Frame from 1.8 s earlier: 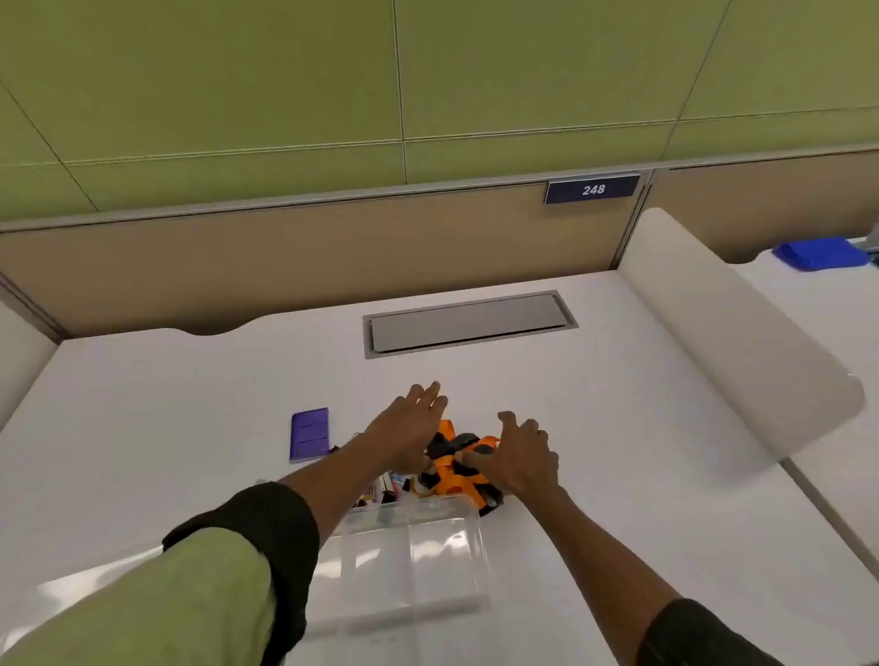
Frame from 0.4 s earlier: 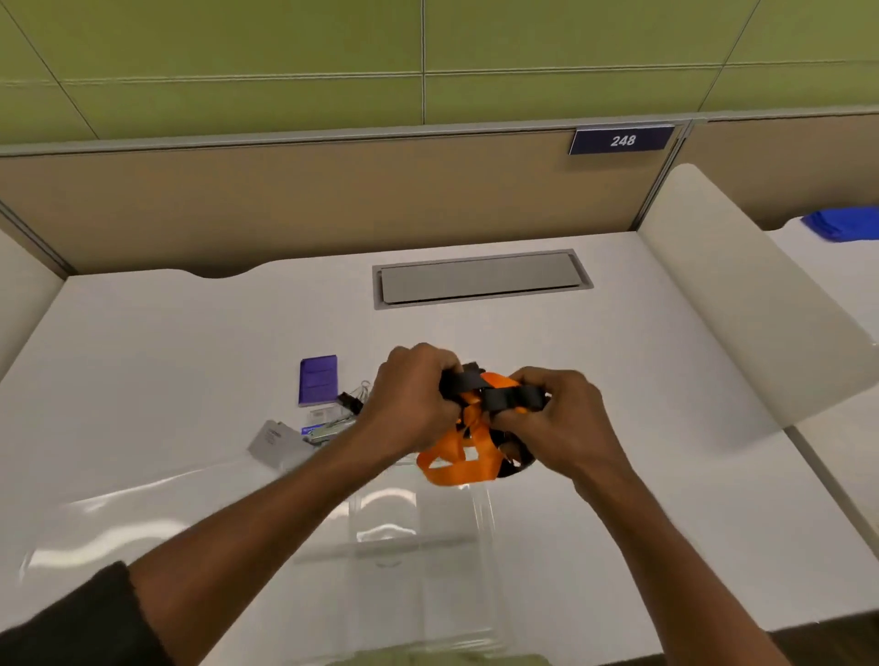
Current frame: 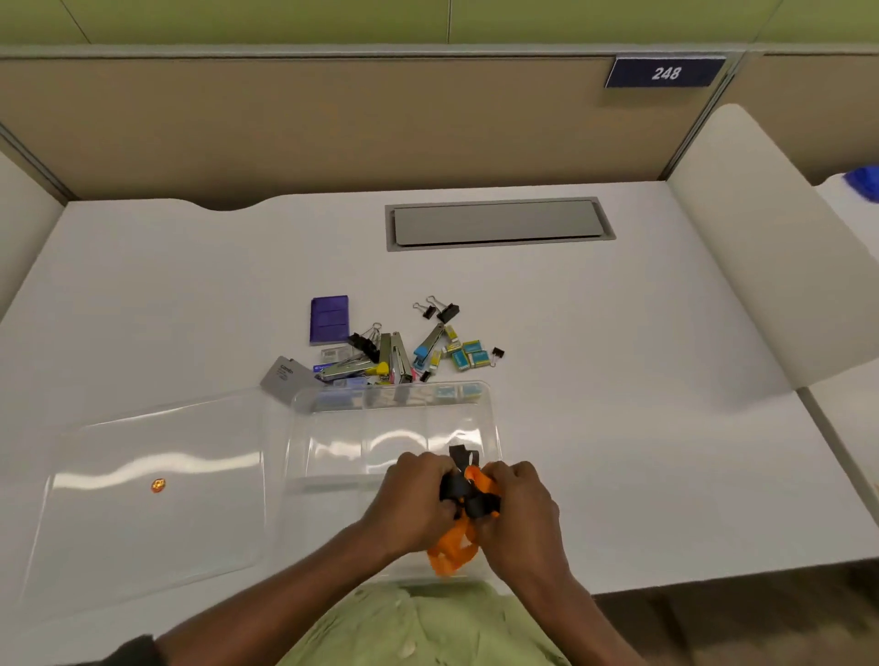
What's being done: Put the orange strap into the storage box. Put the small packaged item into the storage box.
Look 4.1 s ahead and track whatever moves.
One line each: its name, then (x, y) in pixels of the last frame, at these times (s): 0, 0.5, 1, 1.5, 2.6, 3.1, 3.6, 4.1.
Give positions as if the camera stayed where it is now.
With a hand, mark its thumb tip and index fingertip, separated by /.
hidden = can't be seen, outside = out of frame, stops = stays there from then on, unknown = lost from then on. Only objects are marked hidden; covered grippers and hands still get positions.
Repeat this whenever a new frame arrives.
small teal and yellow packets: (472, 354) (472, 354) (472, 354) (472, 354) (472, 354) (476, 352) (498, 347) (470, 434)
small yellow and teal packet: (450, 334) (450, 334) (450, 334) (450, 334) (450, 334) (458, 332) (465, 331) (451, 434)
left hand: (451, 502)/(457, 492) (463, 540)/(459, 490) (450, 528)/(456, 526) (447, 525)/(455, 499) (450, 374)/(452, 362) (442, 349)/(458, 329) (462, 335)/(456, 320) (460, 436)/(447, 416)
right hand: (473, 500)/(475, 488) (488, 535)/(484, 481) (494, 544)/(474, 522) (487, 533)/(477, 514) (498, 380)/(494, 362) (478, 364)/(471, 339) (485, 358)/(497, 328) (470, 436)/(464, 394)

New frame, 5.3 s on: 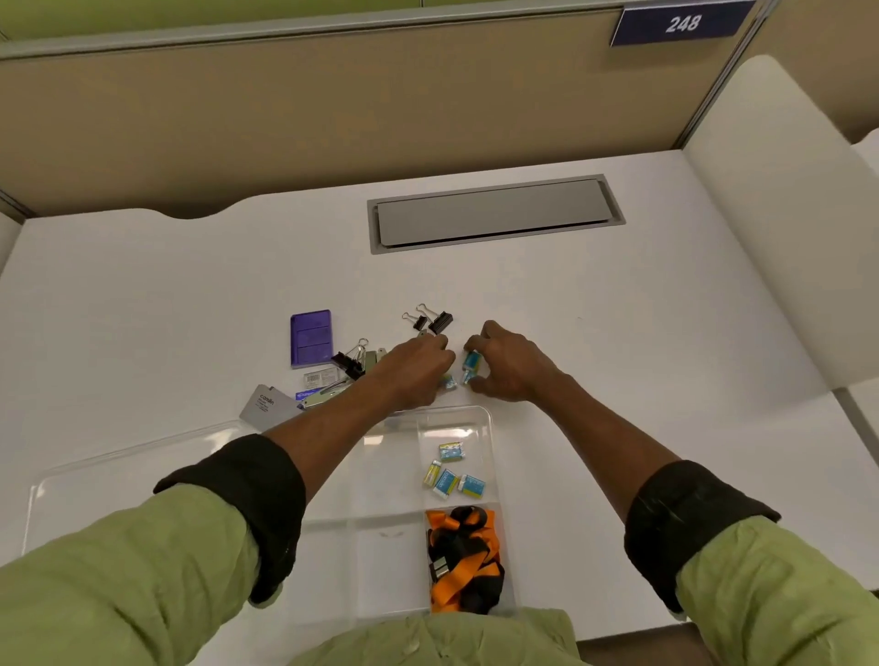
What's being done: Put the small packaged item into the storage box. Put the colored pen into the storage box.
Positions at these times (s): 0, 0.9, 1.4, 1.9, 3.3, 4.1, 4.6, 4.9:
small teal and yellow packet: (471, 364) (481, 369) (468, 451) (473, 461) stops
small teal and yellow packet: (448, 380) (447, 361) (454, 468) (455, 441) stops
blue-tipped metal pen: (415, 358) (415, 358) (415, 358) (415, 358) (369, 444) (360, 467) stops
yellow-tipped metal pen: (371, 372) (371, 372) (371, 372) hidden (325, 387) (336, 472) (378, 467) (374, 466)
left hand: (435, 378)/(435, 371) (451, 369)/(441, 353) (462, 473)/(452, 454) (386, 358)/(365, 364) (328, 382)/(314, 389) (345, 464)/(342, 472) (280, 461)/(261, 459) (275, 470)/(262, 465)
right hand: (467, 384)/(468, 346) (469, 388)/(486, 360) (464, 487)/(470, 443) (460, 373)/(469, 368) (371, 454)/(388, 445) (357, 476)/(360, 468) (384, 461)/(389, 458) (379, 471)/(374, 463)

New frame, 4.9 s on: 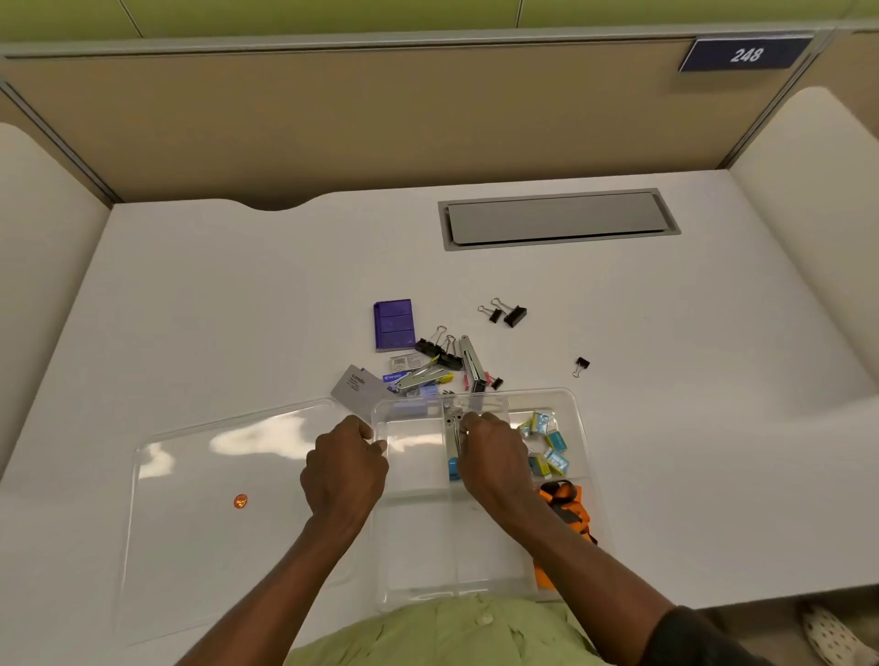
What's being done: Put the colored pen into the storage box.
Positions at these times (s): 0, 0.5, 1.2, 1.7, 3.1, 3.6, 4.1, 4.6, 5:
pink-tipped metal pen: (472, 361) (468, 351) (476, 341) (476, 422) (473, 442) stops
yellow-tipped metal pen: (424, 376) (424, 376) (424, 376) (424, 376) (422, 367) (421, 343) (495, 420) (494, 428) (492, 434)
right hand: (475, 446)/(467, 439) (464, 358)/(485, 352) (473, 334)/(481, 336) (477, 414)/(480, 404) (432, 371)/(415, 348) (418, 352)/(420, 335) (489, 413)/(497, 411) (488, 458)/(494, 438) (485, 444)/(487, 439)

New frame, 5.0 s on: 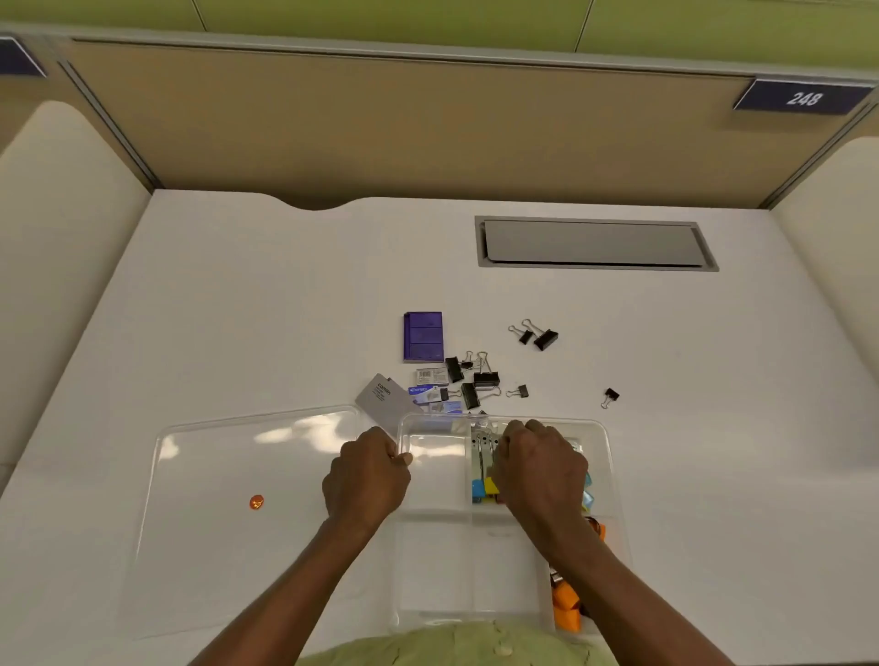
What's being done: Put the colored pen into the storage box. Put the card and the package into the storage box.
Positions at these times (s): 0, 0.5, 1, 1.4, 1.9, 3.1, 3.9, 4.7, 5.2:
purple package: (423, 336) (423, 336) (417, 336) (444, 320) (430, 456) (428, 430) stops
grey card: (386, 402) (394, 395) (397, 396) (387, 384) (383, 409) (447, 472) (425, 461) (432, 464) (432, 464)
left hand: (406, 450)/(392, 454) (401, 418)/(379, 361) (401, 417)/(388, 372) (377, 381)/(372, 368) (369, 410)/(353, 403) (402, 499)/(390, 508) (402, 499)/(390, 508) (420, 394)/(430, 348) (432, 395)/(440, 358)
right hand: (511, 471)/(514, 467) (425, 347)/(456, 320) (414, 362)/(424, 307) (452, 322)/(456, 304) (450, 475)/(440, 461) (472, 459)/(458, 431) (447, 492)/(434, 469) (419, 400)/(455, 377) (446, 375)/(476, 370)

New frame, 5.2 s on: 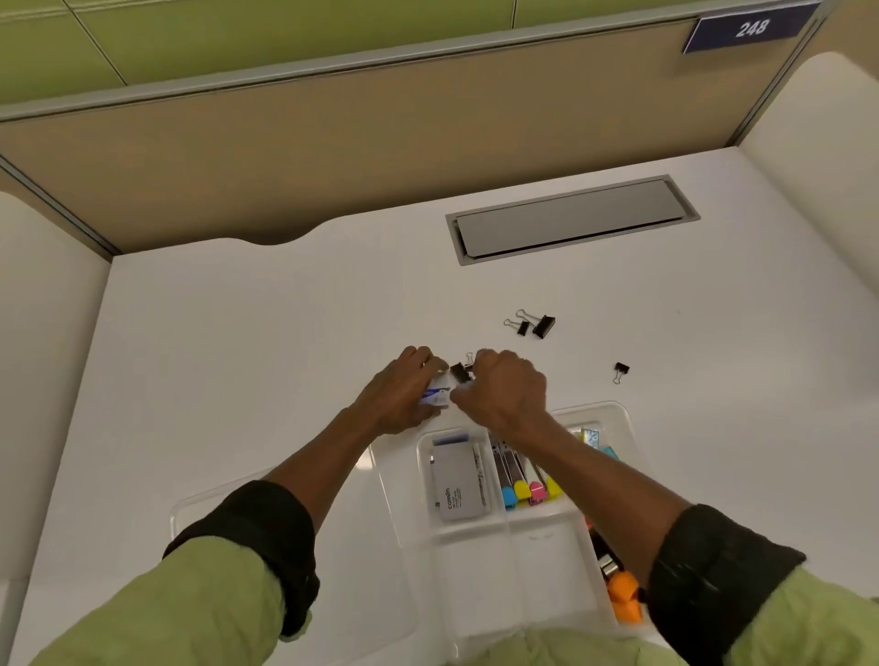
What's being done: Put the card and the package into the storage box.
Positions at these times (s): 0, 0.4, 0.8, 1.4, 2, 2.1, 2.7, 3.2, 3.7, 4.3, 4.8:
blue and white staple box: hidden (487, 536) (457, 549) (463, 545) stops
pair of blue and white staple boxes: (437, 391) (410, 383) (386, 483) (407, 552) (488, 578) (478, 587) (465, 588) stops
left hand: (443, 408)/(442, 368) (428, 404)/(414, 361) (409, 503)/(382, 459) (431, 586)/(408, 525) (446, 576)/(419, 548) (437, 568)/(423, 567) (437, 567)/(428, 588) (441, 568)/(427, 591) (437, 573)/(429, 583) stops
right hand: (452, 387)/(481, 374) (465, 555)/(477, 523) (454, 620)/(463, 578) (477, 583)/(460, 566) (491, 566)/(492, 537) (479, 579)/(478, 551) (484, 643)/(473, 614) (462, 631)/(450, 624) (427, 405)/(468, 381) (395, 429)/(443, 404) (421, 415)/(445, 391)

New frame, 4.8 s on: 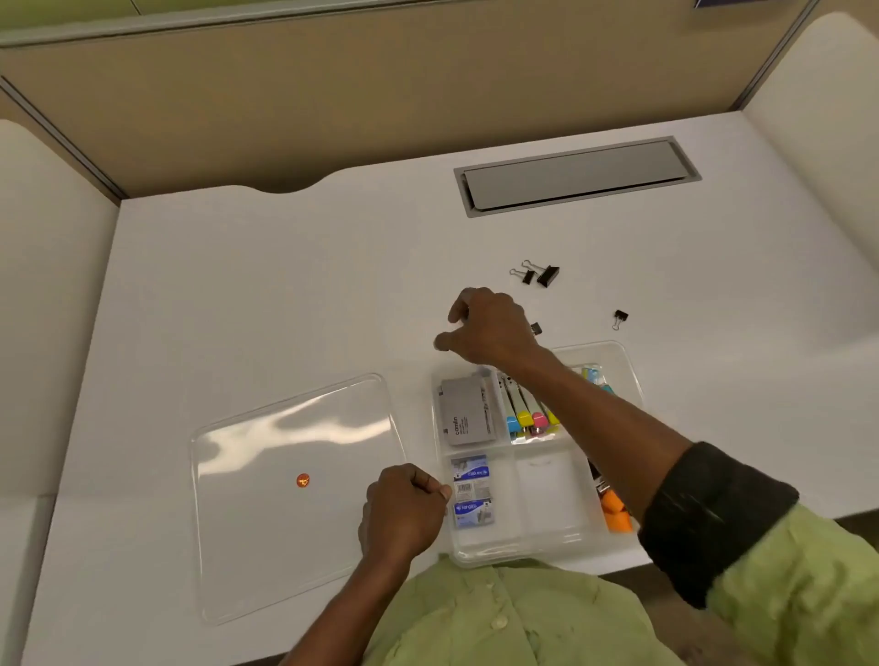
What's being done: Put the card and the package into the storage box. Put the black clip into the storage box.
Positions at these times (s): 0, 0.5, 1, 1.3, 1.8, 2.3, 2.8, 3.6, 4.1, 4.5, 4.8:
black binder clip: (468, 319) (468, 319) (468, 319) (468, 319) (468, 319) (468, 319) (473, 321) (469, 304) (477, 306) (523, 446) (542, 488)
pair of black binder clips: (505, 325) (505, 325) (505, 325) (505, 325) (505, 325) (505, 325) (508, 318) (509, 311) (540, 290) (582, 448) (563, 508)
left hand: (446, 483)/(440, 494) (448, 483)/(442, 495) (446, 485)/(443, 493) (447, 484)/(444, 494) (448, 483)/(443, 496) (456, 395)/(429, 401) (489, 344)/(473, 287) (479, 326)/(471, 298) (502, 315)/(486, 292) (549, 455)/(540, 426) (578, 495)/(562, 461)
right hand: (434, 344)/(456, 324) (459, 547)/(472, 503) (476, 535)/(474, 500) (471, 526)/(464, 502) (478, 523)/(470, 490) (517, 377)/(524, 377) (493, 349)/(513, 302) (505, 333)/(509, 299) (526, 317)/(535, 291) (557, 467)/(574, 443) (570, 485)/(569, 460)

